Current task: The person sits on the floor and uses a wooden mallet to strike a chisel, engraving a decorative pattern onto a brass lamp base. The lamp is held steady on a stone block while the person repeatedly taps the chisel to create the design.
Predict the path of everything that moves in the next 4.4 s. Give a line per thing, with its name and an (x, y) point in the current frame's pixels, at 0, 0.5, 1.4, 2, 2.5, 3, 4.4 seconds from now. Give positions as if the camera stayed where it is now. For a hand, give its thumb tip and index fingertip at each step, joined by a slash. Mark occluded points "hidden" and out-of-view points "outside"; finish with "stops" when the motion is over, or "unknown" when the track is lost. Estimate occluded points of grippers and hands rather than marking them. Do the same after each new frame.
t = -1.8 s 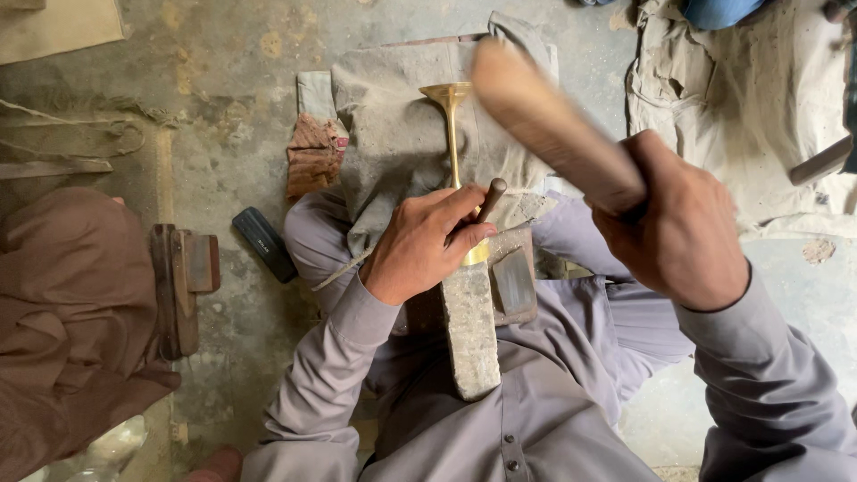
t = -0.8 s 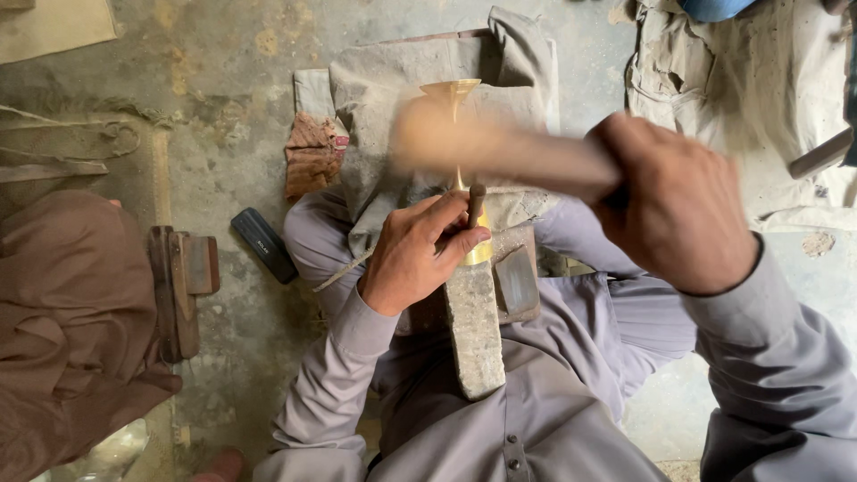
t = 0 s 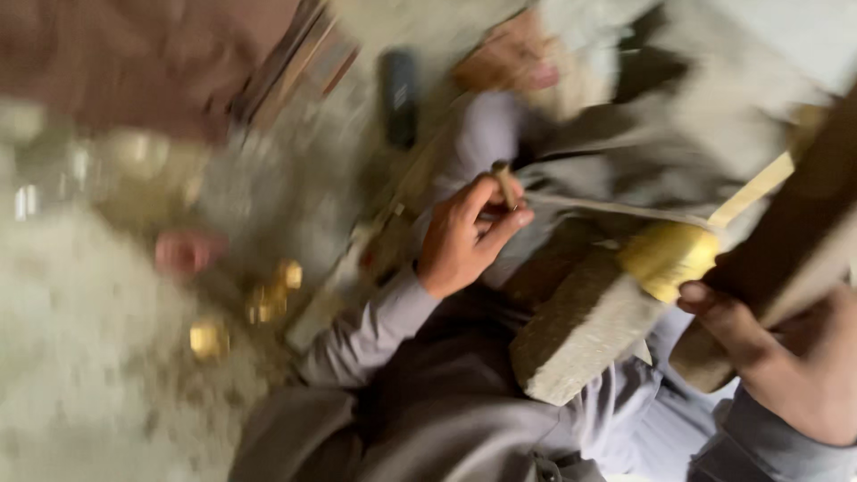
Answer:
wooden mallet stick: (790, 241) (724, 314) (746, 323) (761, 359) (731, 294) (816, 402) outside
small metal chisel: (506, 187) (430, 197) (449, 197) (445, 213) (442, 207) (479, 200) (761, 309)
left hand: (527, 213)/(515, 199) (455, 215)/(446, 206) (470, 224)/(456, 213) (466, 231)/(454, 223) (465, 221)/(450, 213) (507, 229)/(498, 207) (747, 332)/(766, 296)
right hand: (704, 301)/(709, 287) (678, 270)/(690, 276) (712, 276)/(726, 293) (719, 295)/(732, 306) (694, 293)/(706, 293) (776, 395)/(777, 392) outside

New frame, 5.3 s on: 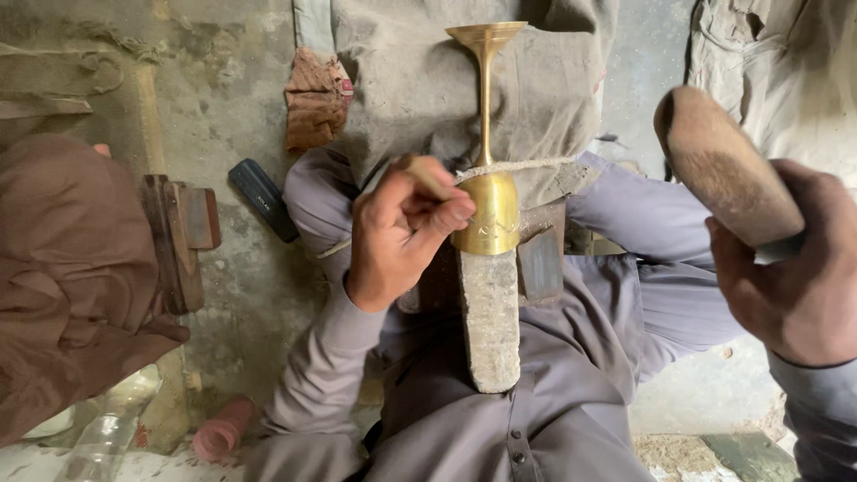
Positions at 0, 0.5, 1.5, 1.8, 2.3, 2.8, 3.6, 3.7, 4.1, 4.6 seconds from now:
wooden mallet stick: (743, 187) (562, 147) (505, 156) (552, 149) (567, 171) (618, 177) (688, 224) (767, 182) (697, 222) (690, 228)
small metal chisel: (439, 187) (435, 225) (441, 224) (446, 218) hidden hidden (447, 173) (470, 156) (560, 193) (572, 202)
left hand: (474, 209)/(462, 188) (462, 228)/(448, 220) (468, 228)/(457, 227) (472, 227)/(458, 218) (471, 230)/(454, 207) (475, 234)/(460, 197) (482, 207)/(457, 173) (506, 199)/(478, 161) (547, 227)/(555, 178) (545, 228)/(573, 185)
right hand: (715, 217)/(766, 174) (672, 143)/(638, 58) (602, 153)/(552, 75) (651, 127)/(583, 70) (668, 137)/(617, 77) (713, 179)/(685, 94) (733, 230)/(760, 149) (714, 228)/(768, 186) (659, 261)/(692, 245) (655, 247)/(684, 238)

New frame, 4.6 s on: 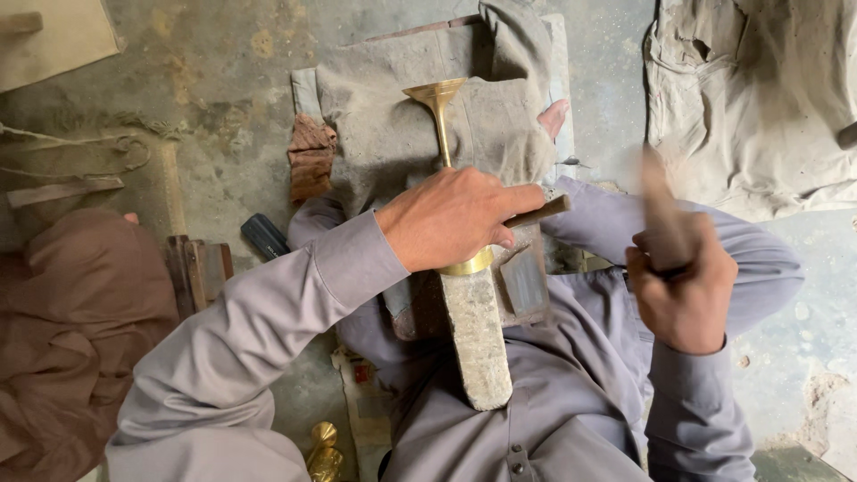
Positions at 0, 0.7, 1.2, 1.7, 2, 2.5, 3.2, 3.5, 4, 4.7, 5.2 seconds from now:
wooden mallet stick: (666, 228) (616, 260) (731, 229) (656, 261) (622, 247) (717, 237) (727, 258) (601, 285) (553, 274) (719, 332) (685, 270)
small metal chisel: (536, 214) (535, 235) (533, 221) (533, 233) (531, 234) (532, 231) (524, 237) (429, 181) (385, 85) (342, 34) (355, 55)
goblet-shaped brass lamp base being engraved: (449, 181) (449, 181) (449, 181) (449, 181) (449, 181) (449, 181) (449, 181) (449, 181) (410, 168) (401, 122) (404, 143)
left hand: (515, 241)/(533, 200) (508, 243)/(540, 219) (512, 246)/(530, 205) (504, 250)/(529, 220) (505, 253)/(529, 223) (505, 247)/(534, 218) (489, 241)/(538, 222) (463, 195)/(452, 173) (400, 94)/(384, 62) (376, 30)/(370, 15) (382, 57)/(367, 36)
right hand: (636, 250)/(662, 238) (618, 280)/(636, 260) (637, 262)/(661, 239) (624, 268)/(648, 251) (630, 266)/(648, 248) (630, 266)/(652, 248) (651, 276)/(671, 254) (623, 279)/(612, 251) (561, 272)/(556, 249) (666, 349)/(701, 316) (639, 287)/(652, 276)

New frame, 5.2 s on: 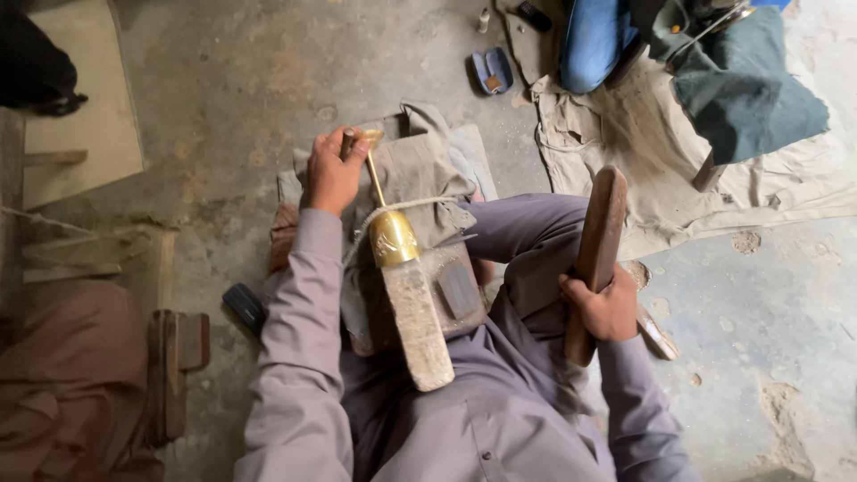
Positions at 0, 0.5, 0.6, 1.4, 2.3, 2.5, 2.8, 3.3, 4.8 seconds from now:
wooden mallet stick: (596, 261) (589, 252) (589, 253) (616, 253) (562, 225) (540, 185) (528, 186) (539, 181) (539, 164)
small metal chisel: (347, 145) (342, 140) (345, 147) (377, 156) (363, 217) (382, 198) (404, 186) (438, 195) (444, 200)
goblet-shaped brass lamp base being engraved: (382, 204) (376, 202) (379, 209) (406, 211) (414, 218) stops
left hand: (364, 144)/(355, 135) (364, 139)/(355, 131) (365, 142)/(356, 134) (390, 147)/(380, 135) (386, 220)/(366, 210) (397, 209)/(391, 196) (416, 202)/(405, 192) (438, 210)/(438, 195) (439, 216)/(439, 195)
right hand: (567, 280)/(578, 274) (566, 267)/(585, 254) (569, 266)/(584, 250) (589, 263)/(610, 255) (542, 249)/(563, 234) (530, 230)/(542, 206) (533, 227)/(536, 193) (558, 208)/(559, 175) (546, 202)/(543, 165)

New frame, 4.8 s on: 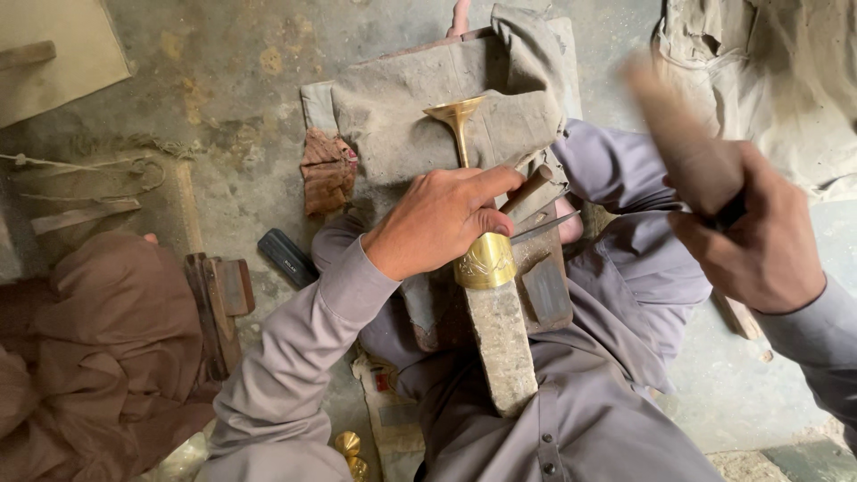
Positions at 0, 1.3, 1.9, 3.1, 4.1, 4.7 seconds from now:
wooden mallet stick: (690, 147) (669, 190) (688, 147) (625, 114) (605, 140) (558, 144)
small metal chisel: (524, 193) (515, 211) (504, 216) (482, 200) (471, 209) (455, 212)
left hand: (514, 218)/(516, 183) (506, 232)/(512, 196) (495, 228)/(507, 195) (492, 228)/(481, 199) (479, 226)/(475, 206) (472, 226)/(464, 215)
right hand: (681, 211)/(697, 152) (702, 218)/(703, 163) (688, 220)/(697, 151) (678, 164)/(673, 90) (688, 147)/(639, 85) (603, 135)/(582, 87)

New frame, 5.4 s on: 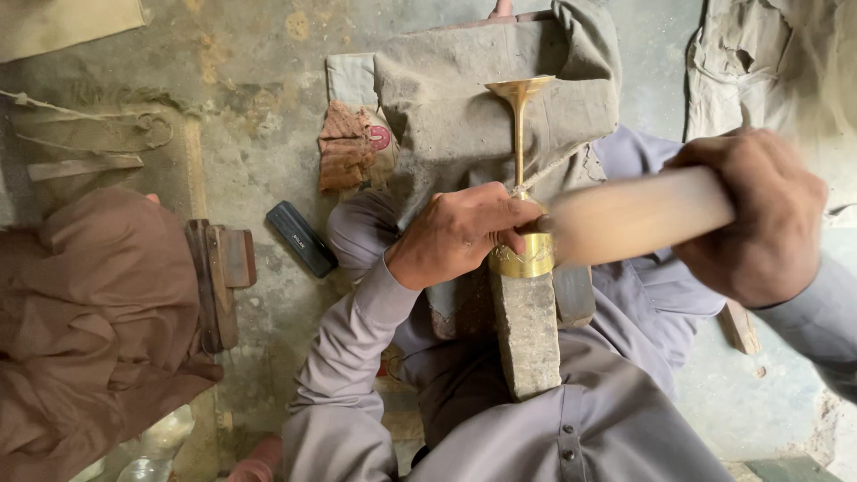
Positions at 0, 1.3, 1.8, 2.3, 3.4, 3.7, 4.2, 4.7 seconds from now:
wooden mallet stick: (656, 214) (586, 129) (551, 95) (554, 58) (550, 35) (633, 45) (626, 29) (619, 21)
small metal chisel: (529, 225) (497, 209) (488, 205) (487, 187) (490, 170) stops
left hand: (509, 228)/(524, 211) (506, 224)/(506, 212) (505, 228)/(493, 221) (505, 211)/(497, 200) (510, 196)/(504, 178) stops
right hand: (656, 197)/(677, 158) (632, 146)/(624, 102) (604, 125)/(586, 87) (614, 95)/(572, 40) (591, 81)/(578, 32) (637, 27)/outside (635, 15)/outside (650, 2)/outside

